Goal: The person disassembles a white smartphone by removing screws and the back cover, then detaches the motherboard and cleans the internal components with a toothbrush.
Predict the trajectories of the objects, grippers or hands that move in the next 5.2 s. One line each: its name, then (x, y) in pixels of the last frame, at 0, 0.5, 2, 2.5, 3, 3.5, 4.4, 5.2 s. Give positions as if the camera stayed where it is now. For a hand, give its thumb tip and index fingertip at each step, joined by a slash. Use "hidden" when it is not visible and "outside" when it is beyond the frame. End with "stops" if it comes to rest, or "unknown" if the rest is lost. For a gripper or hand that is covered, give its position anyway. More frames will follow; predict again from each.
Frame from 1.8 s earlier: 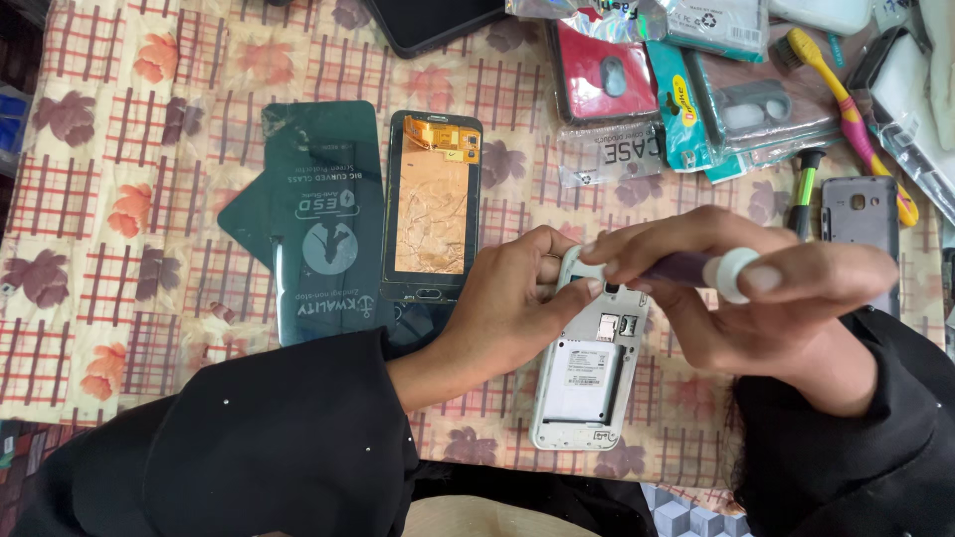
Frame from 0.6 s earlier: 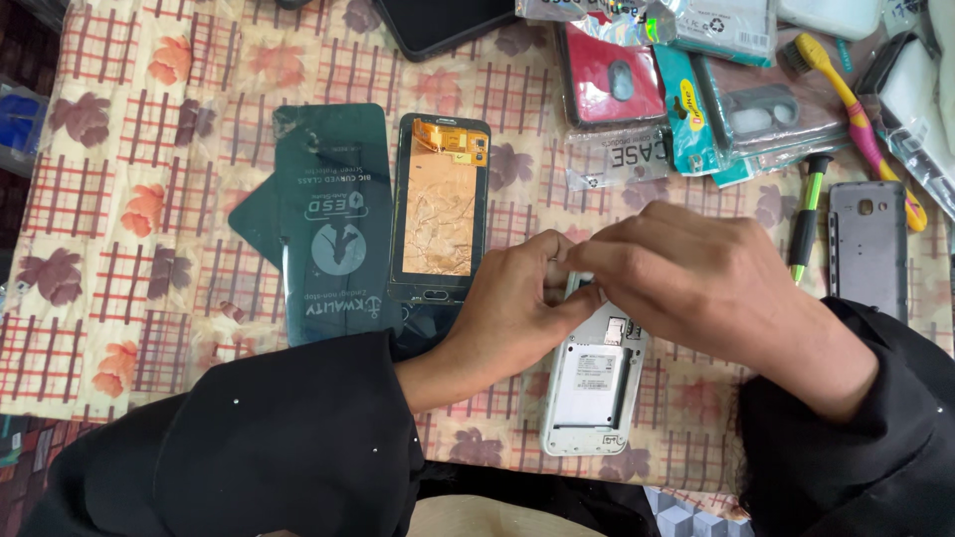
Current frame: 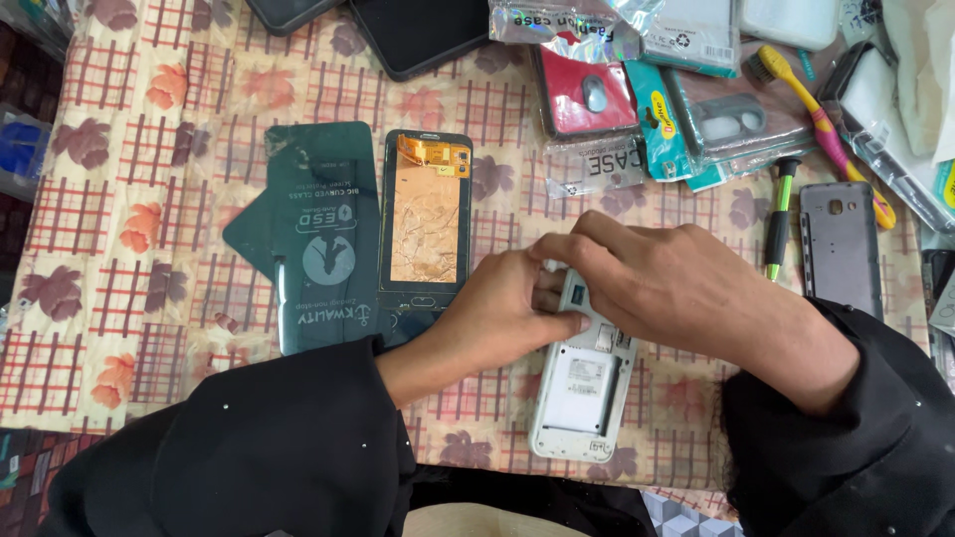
white smartphone without back cover: (586, 364) (591, 375) (593, 368) (592, 362) (593, 365) (592, 362) (568, 316) (576, 309)
purple screwdriver with white cap: hidden hidden (573, 275) (607, 254) (566, 297) (568, 283) (672, 233) (658, 269)
left hand: (584, 327)/(567, 290) (583, 340)/(571, 303) (578, 331)/(566, 275) (587, 329)/(580, 276) (583, 331)/(559, 295) (580, 329)/(576, 275) (568, 309)/(545, 228) (564, 313)/(541, 220)
right hand: (605, 279)/(555, 241) (610, 293)/(557, 255) (585, 296)/(580, 238) (596, 269)/(579, 217) (593, 298)/(555, 239) (597, 286)/(587, 245) (662, 254)/(645, 196) (590, 324)/(641, 273)

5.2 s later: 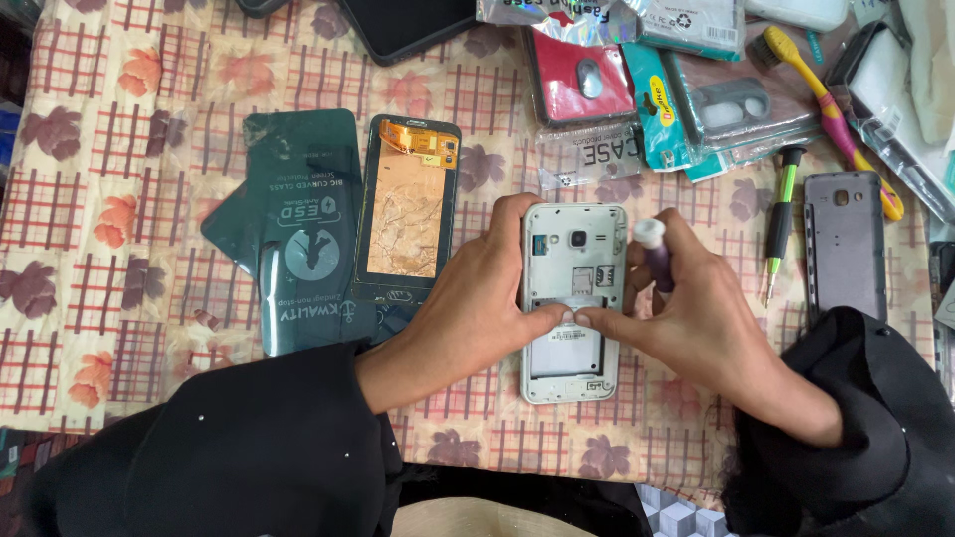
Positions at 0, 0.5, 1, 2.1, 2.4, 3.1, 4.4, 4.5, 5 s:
white smartphone without back cover: (573, 303) (585, 303) (587, 304) (590, 316) stops
purple screwdriver with white cap: (658, 261) (676, 261) (662, 248) (691, 328) (689, 325) (631, 323) (624, 304) stops
left hand: (561, 307)/(537, 211) (569, 311)/(533, 238) (573, 337)/(549, 234) (568, 331)/(564, 309) (572, 332)/(565, 305) (572, 335)/(556, 318) (563, 328)/(566, 304) (565, 329)/(562, 309) (564, 331)/(555, 315)
right hand: (587, 319)/(641, 266) (599, 318)/(664, 269) (606, 319)/(632, 205) (711, 357)/(654, 336) (728, 342)/(646, 339) (599, 375)/(680, 318) (614, 315)/(686, 283) (620, 318)/(679, 283) (591, 336)/(691, 290)

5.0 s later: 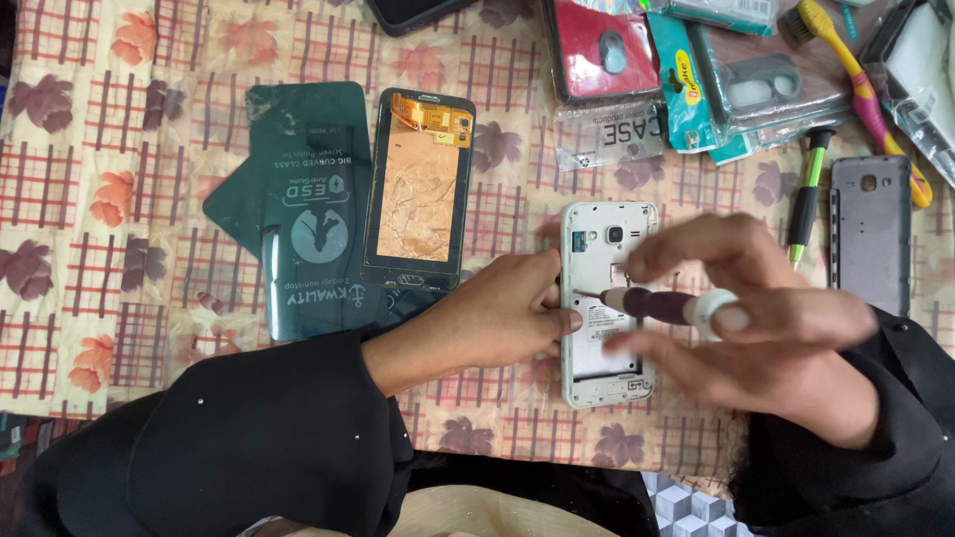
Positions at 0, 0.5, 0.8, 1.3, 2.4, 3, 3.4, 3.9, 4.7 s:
purple screwdriver with white cap: (655, 304) (666, 299) (638, 341) (662, 317) (579, 335) (697, 245) (754, 278) (733, 329) (732, 325)
left hand: (578, 321)/(569, 304) (579, 322)/(568, 299) (561, 327)/(562, 305) (576, 322)/(565, 297) (571, 342)/(563, 314) (587, 290)/(587, 293) (582, 293)/(579, 296) (587, 287)/(587, 294) (595, 332)/(597, 298)
right hand: (616, 332)/(738, 292) (644, 306)/(708, 260) (615, 381)/(633, 358) (651, 334)/(681, 310) (601, 326)/(565, 277) (638, 257)/(672, 205) (713, 274)/(822, 258) (653, 337)/(806, 322) (870, 352)/(674, 285)

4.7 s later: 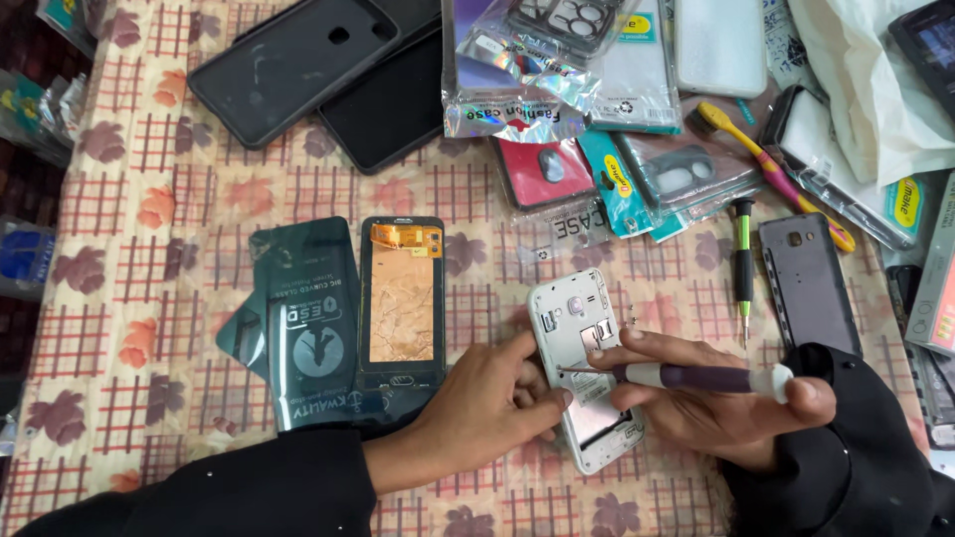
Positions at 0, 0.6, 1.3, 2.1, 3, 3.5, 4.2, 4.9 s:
purple screwdriver with white cap: (686, 376) (681, 381) (614, 371) (592, 362) (590, 347) (594, 351) (603, 357) (601, 363)
left hand: (564, 400)/(564, 367) (558, 395)/(559, 359) (555, 399)/(551, 365) (549, 391)/(547, 359) (544, 394)/(542, 358) (544, 396)/(546, 353) (544, 400)/(543, 362) (544, 400)/(543, 362)
right hand: (803, 385)/(632, 345) (794, 398)/(634, 362) (593, 395)/(664, 356) (557, 383)/(636, 350) (577, 385)/(639, 336) (564, 376)/(624, 336) (588, 369)/(635, 340) (596, 367)/(623, 342)

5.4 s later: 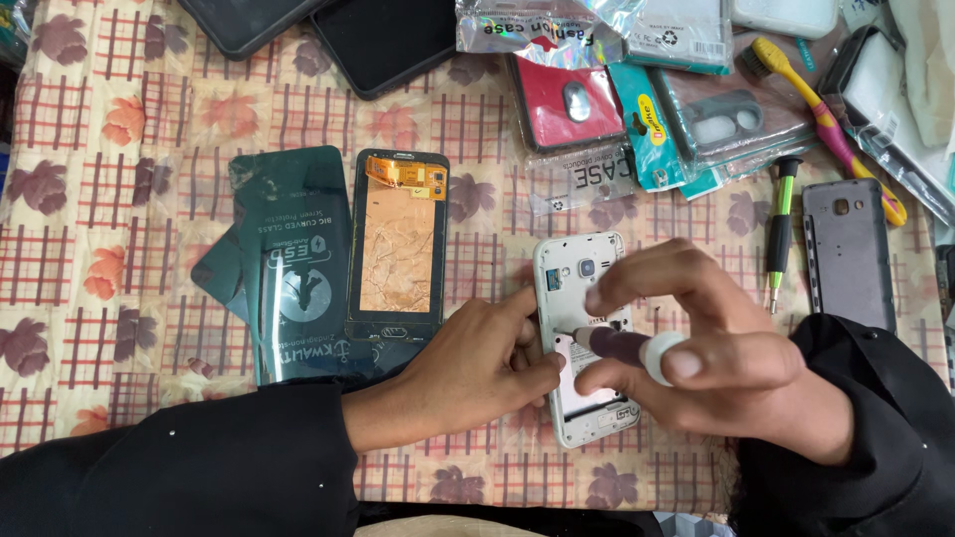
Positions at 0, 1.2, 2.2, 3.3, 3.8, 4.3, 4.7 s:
white smartphone without back cover: (588, 340) (571, 334) (562, 311) (573, 339) (566, 353) stops
purple screwdriver with white cap: (615, 345) (696, 220) (649, 285) (668, 263) (649, 290) (645, 289) (757, 349)
left hand: (556, 368)/(559, 326) (544, 350)/(557, 303) (553, 335)/(559, 297) (557, 356)/(552, 331) (525, 307)/(556, 272) (527, 311)/(553, 266) (544, 307)/(552, 260)
right hand: (592, 385)/(665, 346) (629, 280)/(687, 185) (583, 320)/(617, 242) (596, 314)/(619, 230) (586, 344)/(589, 251) (596, 339)/(605, 243) (719, 357)/(889, 275)

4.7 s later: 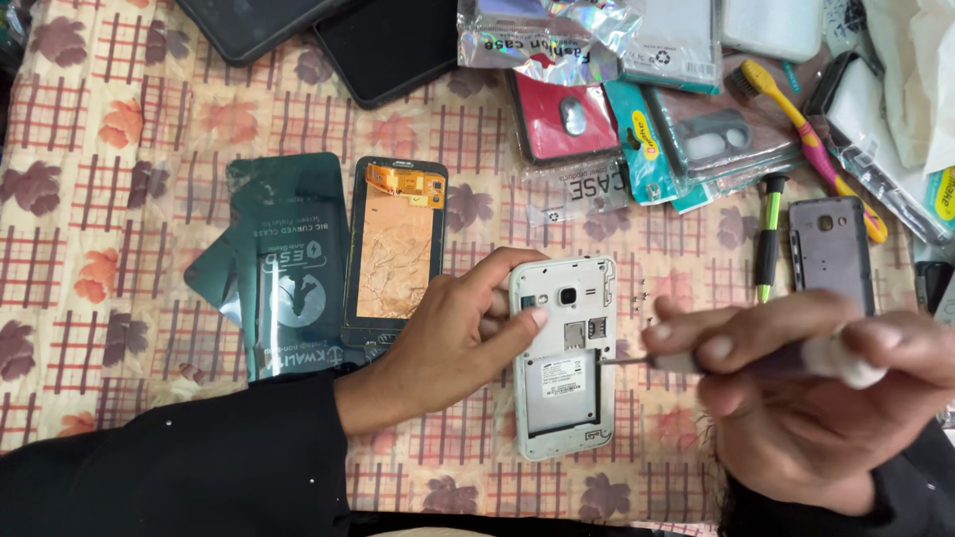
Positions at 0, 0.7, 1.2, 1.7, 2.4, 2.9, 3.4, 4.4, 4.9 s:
purple screwdriver with white cap: (746, 359) (690, 396) (628, 397) (613, 361) (576, 380) (587, 376) (575, 376) (579, 398) (729, 259)
right hand: (710, 367)/(870, 291) (815, 416)/(622, 373) (698, 427)/(586, 371) (560, 418)/(600, 379) (538, 448)/(598, 404) (592, 384)/(625, 384) (560, 420)/(611, 402) (552, 409)/(533, 344) (716, 295)/(732, 227)

